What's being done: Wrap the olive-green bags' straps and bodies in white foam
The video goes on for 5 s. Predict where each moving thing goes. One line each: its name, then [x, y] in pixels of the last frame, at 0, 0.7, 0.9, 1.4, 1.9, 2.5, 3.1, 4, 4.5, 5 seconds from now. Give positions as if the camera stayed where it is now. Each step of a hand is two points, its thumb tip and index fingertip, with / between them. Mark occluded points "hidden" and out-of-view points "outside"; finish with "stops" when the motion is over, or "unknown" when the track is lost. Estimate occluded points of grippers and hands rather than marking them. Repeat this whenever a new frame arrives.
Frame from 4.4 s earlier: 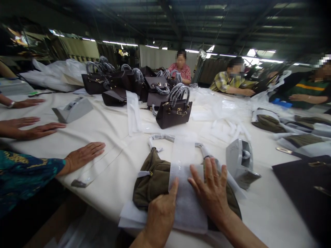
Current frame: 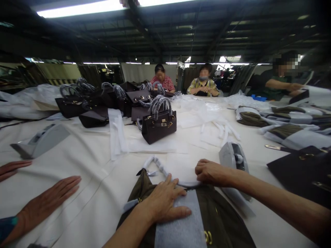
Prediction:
wide white foam strip: [181, 217] [182, 207] [181, 207] [181, 219] [180, 229] [181, 243] [182, 238] [178, 244] outside [189, 246]
left hand: [190, 216]/[187, 195] [191, 216]/[187, 196] [190, 217]/[187, 196] [191, 217]/[187, 199] [190, 215]/[189, 200] [183, 205]/[183, 200] [167, 222]/[176, 212] [159, 216]/[166, 206] [195, 244]/[192, 209] outside/[208, 232]
right hand: [201, 180]/[205, 183] [177, 157]/[179, 158] [185, 162]/[177, 159] [181, 171]/[171, 174] [177, 183]/[168, 182] [189, 205]/[175, 194] [188, 241]/[170, 222] outside outside [205, 211]/[201, 208]

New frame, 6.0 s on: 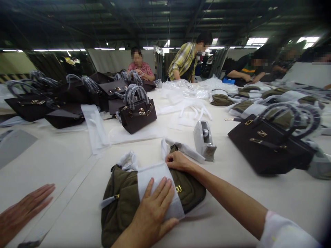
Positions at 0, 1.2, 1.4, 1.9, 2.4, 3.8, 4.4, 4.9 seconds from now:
piece of clear tape: hidden hidden hidden hidden [210, 162] [170, 208] [174, 226] [177, 216]
left hand: [175, 220]/[177, 189] [170, 218]/[170, 204] [170, 219]/[170, 203] [169, 219]/[170, 203] [169, 219]/[170, 204] [168, 224]/[171, 208] stops
right hand: [166, 164]/[167, 164] [218, 147]/[215, 144] [216, 140]/[214, 142] [213, 140]/[216, 144] [209, 164]/[214, 169] [167, 206]/[174, 206] [175, 222]/[184, 223] [191, 218]/[179, 216]

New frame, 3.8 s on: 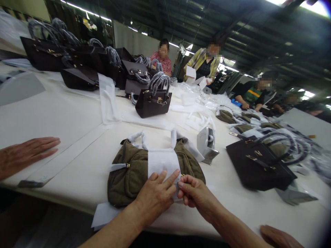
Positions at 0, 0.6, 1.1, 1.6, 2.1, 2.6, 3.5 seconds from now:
piece of clear tape: [178, 185] [178, 200] [182, 193] [182, 192] hidden hidden hidden
left hand: [173, 198]/[178, 186] [173, 199]/[176, 187] [174, 198]/[176, 186] [174, 199]/[176, 188] [172, 198]/[178, 183] [151, 187]/[157, 182] [145, 199]/[155, 189]
right hand: [178, 182]/[181, 185] [181, 197]/[186, 200] [193, 197]/[185, 193] [190, 199]/[184, 192] [169, 212]/[177, 183] [160, 216]/[159, 192] [160, 206]/[159, 191]

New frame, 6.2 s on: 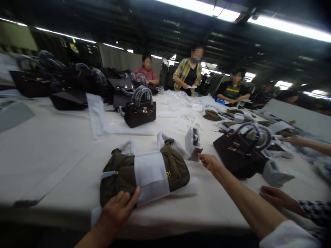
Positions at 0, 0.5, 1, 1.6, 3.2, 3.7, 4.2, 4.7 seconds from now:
wide white foam strip: [152, 176] [152, 176] [152, 176] [152, 176] [152, 176] [152, 176] [151, 180] [149, 168]
piece of clear tape: [198, 156] [180, 164] [136, 188] [137, 194] hidden hidden hidden hidden
left hand: [131, 203]/[141, 191] [128, 206]/[138, 194] [123, 209]/[137, 197] [123, 211]/[138, 198] [157, 178]/[156, 161] [160, 182]/[162, 163] [119, 168]/[118, 169] [101, 173]/[103, 170]
right hand: [199, 153]/[198, 154] [178, 162]/[182, 165] [138, 184]/[141, 188] [138, 193]/[144, 184] [159, 176]/[153, 167] [165, 170]/[162, 156] [177, 155]/[173, 156] [187, 175]/[181, 176]

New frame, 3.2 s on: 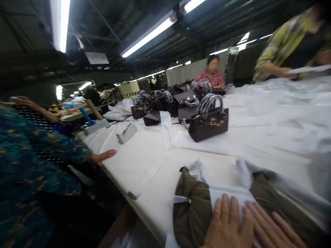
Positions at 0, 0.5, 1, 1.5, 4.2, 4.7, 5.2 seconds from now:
olive-green bag with gold logo: [235, 214] [235, 214] [233, 235] [229, 219] hidden hidden hidden
wide white foam strip: [232, 205] [232, 205] [238, 238] [231, 213] hidden hidden hidden
olive-green bag with dark base: hidden outside outside outside outside hidden [211, 215]
left hand: [249, 238]/[246, 207] outside/[265, 224] [190, 197]/[188, 195] [173, 196]/[174, 191] unknown
right hand: [251, 234]/[238, 212] [277, 246]/[263, 209] [313, 225]/[291, 215] outside outside unknown

